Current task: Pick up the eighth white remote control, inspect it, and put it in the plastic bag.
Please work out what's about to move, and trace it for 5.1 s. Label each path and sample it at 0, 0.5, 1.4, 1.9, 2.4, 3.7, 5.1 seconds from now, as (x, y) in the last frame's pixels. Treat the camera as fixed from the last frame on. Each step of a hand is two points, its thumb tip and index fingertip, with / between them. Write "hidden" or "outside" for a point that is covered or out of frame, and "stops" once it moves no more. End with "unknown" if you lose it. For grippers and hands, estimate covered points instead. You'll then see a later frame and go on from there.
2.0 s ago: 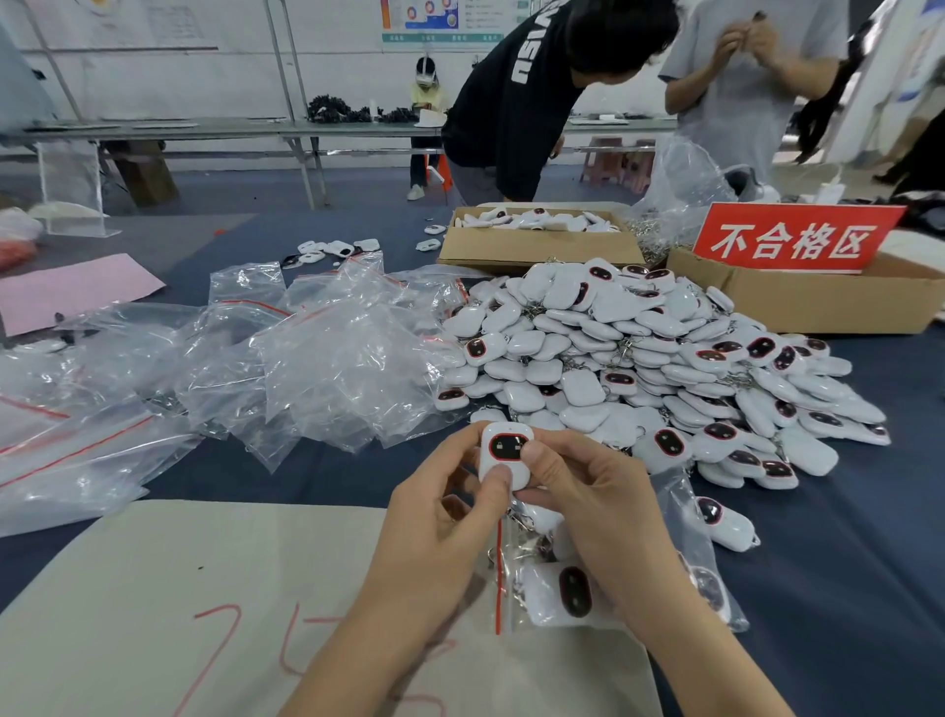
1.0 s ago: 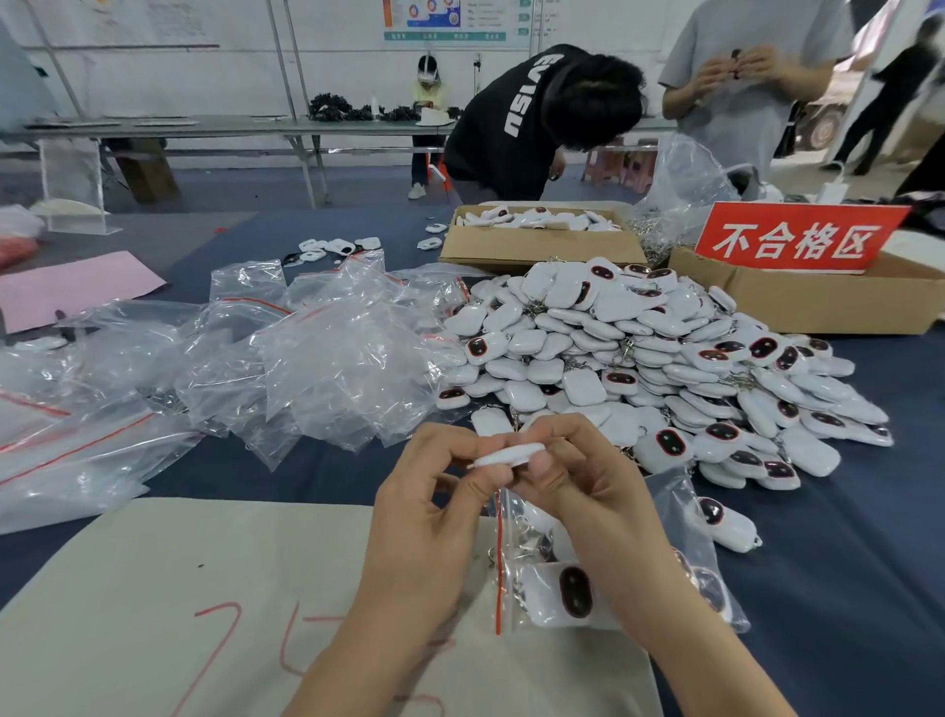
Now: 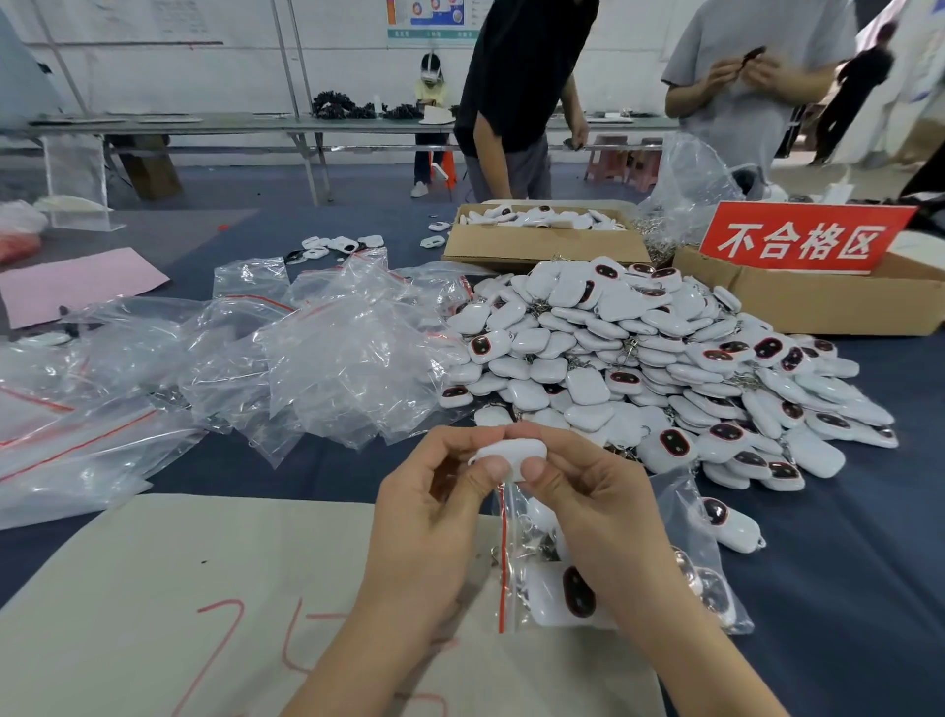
left hand: (501, 460)/(508, 449) (473, 443)/(475, 422) (506, 442)/(504, 418) (504, 460)/(502, 435) (492, 456)/(490, 444) (499, 450)/(510, 417) (501, 457)/(502, 419)
right hand: (524, 461)/(505, 433) (524, 462)/(499, 417) (515, 460)/(531, 445) (520, 446)/(524, 425) (518, 458)/(518, 437) (547, 427)/(525, 425) (525, 465)/(540, 455)

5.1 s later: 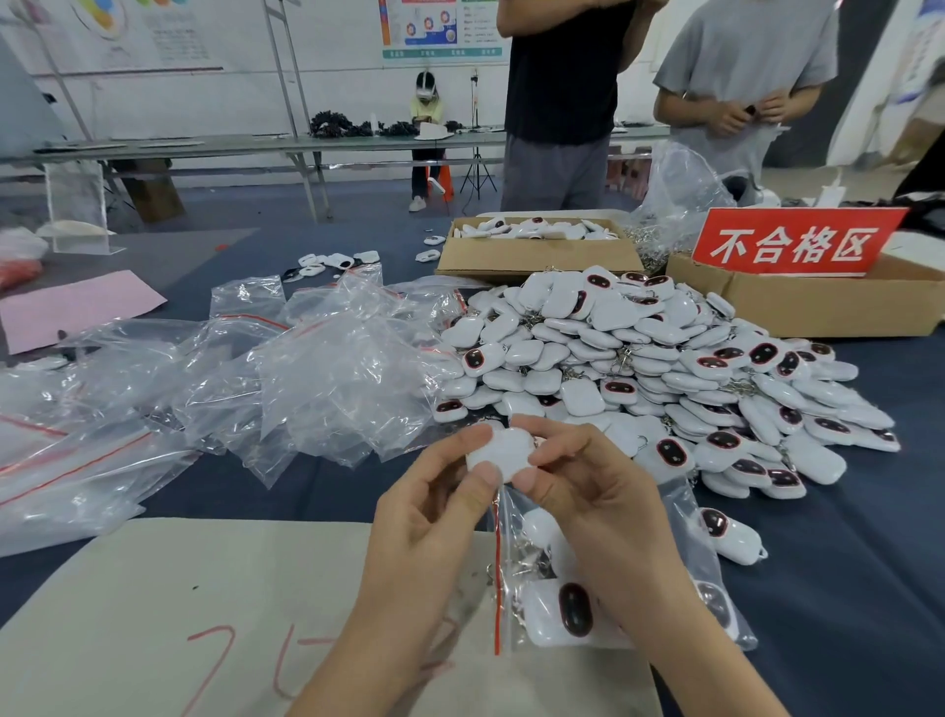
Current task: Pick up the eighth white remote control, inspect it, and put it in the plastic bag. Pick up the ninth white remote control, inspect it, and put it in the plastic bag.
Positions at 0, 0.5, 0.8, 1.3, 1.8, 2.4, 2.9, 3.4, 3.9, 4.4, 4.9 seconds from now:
white keychain remote control: (502, 454) (485, 465) (487, 469) (510, 457) (431, 468) (433, 480) (499, 541) hidden hidden hidden hidden
left hand: (490, 473)/(492, 434) (460, 466)/(467, 427) (470, 473)/(469, 438) (495, 481)/(509, 439) (400, 431)/(436, 454) (434, 484)/(443, 459) (495, 514)/(510, 533) (504, 555)/(555, 574) (508, 556)/(554, 579) (417, 516)/(474, 508) (417, 503)/(473, 487)
right hand: (516, 480)/(530, 470) (500, 489)/(500, 427) (506, 469)/(512, 452) (547, 447)/(522, 432) (637, 408)/(625, 385) (573, 446)/(542, 426) (511, 489)/(497, 474) (510, 490)/(491, 475) (510, 485)/(485, 478) (568, 461)/(557, 421) (594, 446)/(568, 442)

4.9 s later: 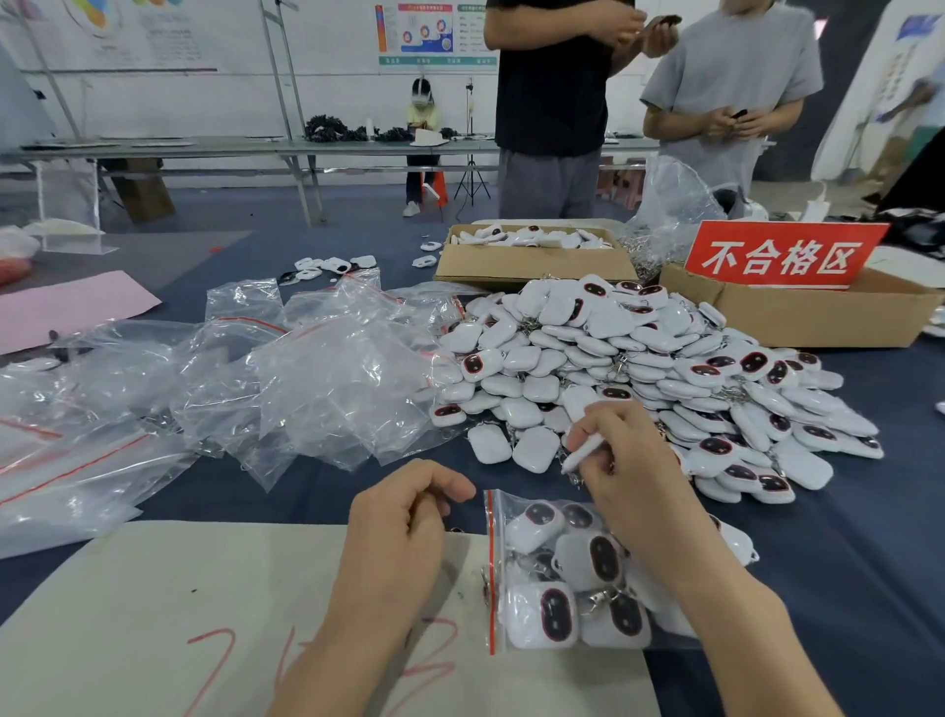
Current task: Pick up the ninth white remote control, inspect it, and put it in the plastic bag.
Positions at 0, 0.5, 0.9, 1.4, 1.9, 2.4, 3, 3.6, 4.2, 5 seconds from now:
white keychain remote control: (583, 451) (482, 458) (474, 458) (471, 464) (481, 459) (475, 450) (476, 447) (485, 461) (480, 457) (462, 455)
left hand: (417, 507)/(473, 491) (477, 459)/(488, 438) (465, 454)/(475, 437) (462, 452)/(482, 448) (474, 456)/(488, 445) (478, 465)/(484, 433) (477, 460)/(470, 422) (487, 471)/(490, 451) (472, 466)/(475, 442) (448, 455)/(459, 429)
right hand: (591, 452)/(566, 448) (508, 452)/(484, 430) (480, 453)/(478, 441) (479, 455)/(471, 440) (492, 451)/(483, 449) (485, 466)/(477, 435) (482, 461)/(478, 434) (500, 453)/(483, 454) (491, 479)/(472, 423) (486, 461)/(462, 416)

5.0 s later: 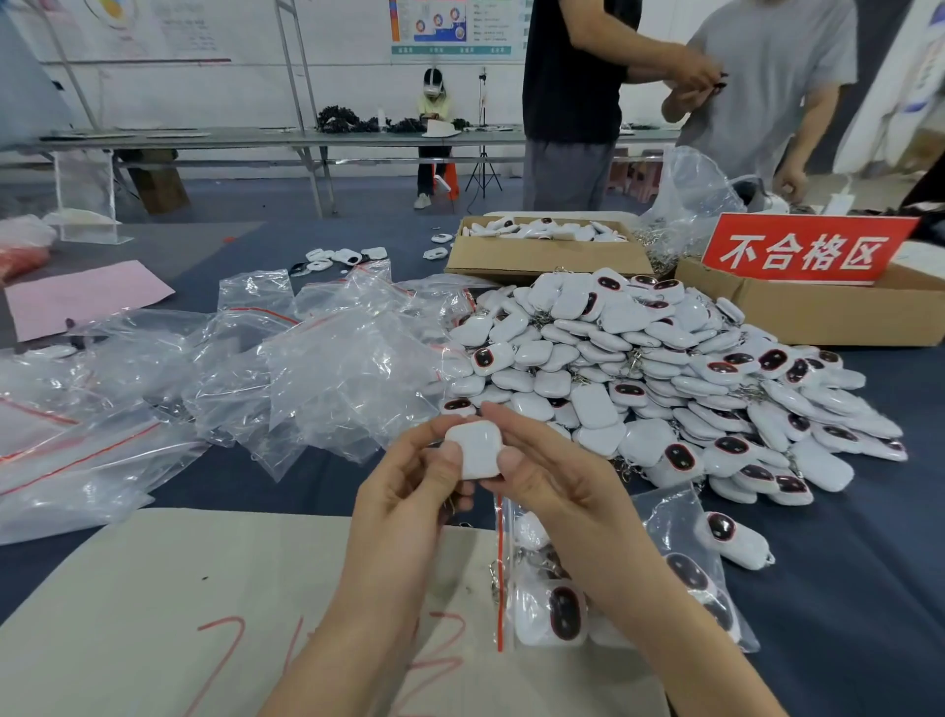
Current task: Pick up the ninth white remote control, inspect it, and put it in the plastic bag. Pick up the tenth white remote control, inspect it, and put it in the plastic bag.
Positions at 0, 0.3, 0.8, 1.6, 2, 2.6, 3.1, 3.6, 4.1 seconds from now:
white keychain remote control: (474, 449) (487, 469) (493, 462) (434, 441) (477, 520) (545, 544) hidden hidden hidden
left hand: (459, 449)/(471, 423) (463, 451)/(492, 453) (476, 454)/(471, 427) (428, 462)/(443, 446) (456, 519)/(471, 501) (531, 535)/(531, 497) (485, 545)/(530, 530) (467, 503)/(499, 486) (447, 490)/(460, 465)
right hand: (498, 455)/(475, 410) (488, 472)/(484, 457) (493, 459)/(501, 429) (582, 417)/(562, 395) (520, 486)/(506, 487) (527, 479)/(521, 495) (525, 480)/(522, 500) (551, 450)/(539, 454) (620, 448)/(625, 411)

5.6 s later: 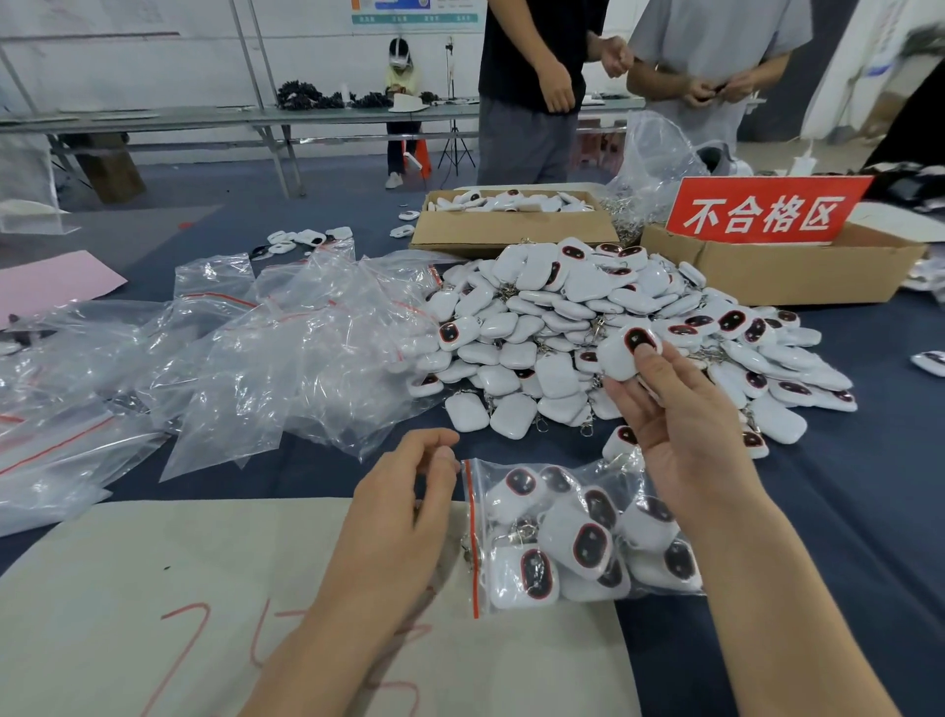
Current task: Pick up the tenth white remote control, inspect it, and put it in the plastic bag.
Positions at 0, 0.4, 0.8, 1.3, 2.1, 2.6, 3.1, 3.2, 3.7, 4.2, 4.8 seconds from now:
white keychain remote control: (629, 350) (479, 410) (454, 431) (460, 429) (462, 426) (459, 414) (466, 432) (465, 431) (455, 422) (455, 429) (421, 518)
left hand: (444, 450)/(460, 438) (459, 428)/(472, 412) (447, 427)/(469, 429) (455, 427)/(471, 423) (469, 444)/(481, 407) (456, 430)/(457, 407) (440, 442)/(451, 425) (441, 439)/(448, 423) (454, 437)/(447, 406) (440, 431)/(446, 403) (418, 527)/(419, 515)
right hand: (640, 351)/(638, 341) (496, 411)/(491, 388) (476, 420)/(469, 406) (482, 421)/(471, 406) (479, 417)/(474, 402) (479, 416)/(477, 395) (477, 431)/(480, 426) (479, 431)/(481, 424) (469, 427)/(455, 395) (471, 426)/(446, 407) (496, 437)/(472, 426)

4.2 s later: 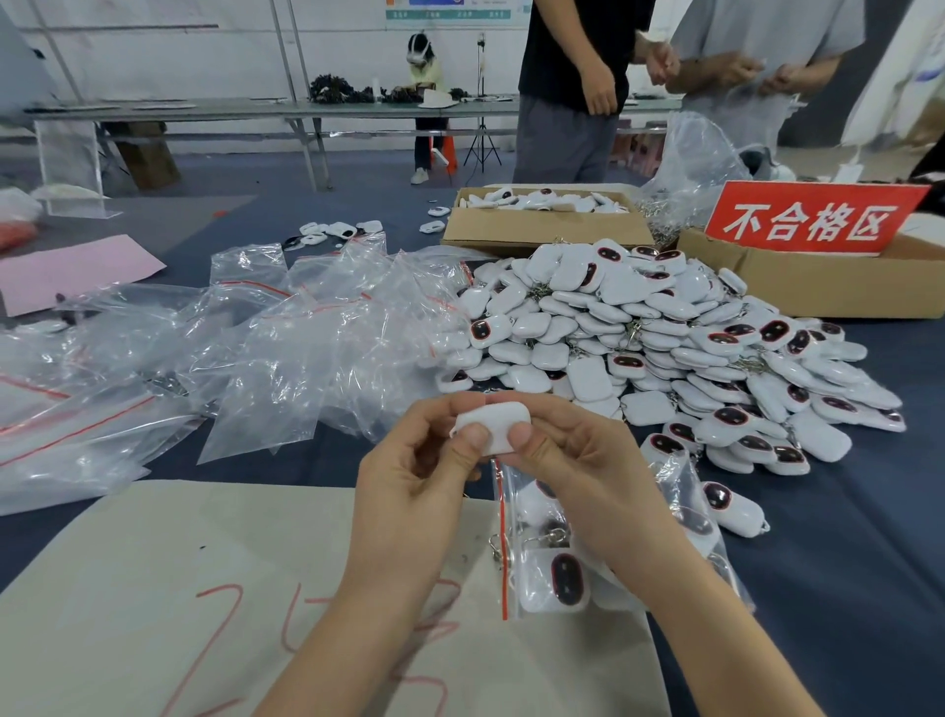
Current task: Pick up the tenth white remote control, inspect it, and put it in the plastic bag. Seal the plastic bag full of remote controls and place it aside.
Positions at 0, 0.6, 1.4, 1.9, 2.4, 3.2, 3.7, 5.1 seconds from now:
white keychain remote control: (492, 427) (452, 514) (472, 360) hidden hidden hidden hidden hidden
clear zip bag of remote controls: (608, 541) (608, 541) (632, 414) (568, 473) (560, 480) (534, 542) (497, 551) (441, 544)
left hand: (477, 428)/(484, 400) (449, 523)/(451, 511) (487, 383)/(505, 330) (484, 347)/(492, 389) (459, 391)/(466, 423) (468, 431)/(490, 425) (415, 423)/(434, 444) (332, 439)/(348, 464)
right hand: (507, 425)/(485, 405) (529, 437)/(504, 425) (669, 271)/(636, 305) (729, 278)/(659, 318) (664, 328)/(617, 359) (495, 430)/(488, 395) (460, 419)/(484, 421) (528, 404)/(504, 403)

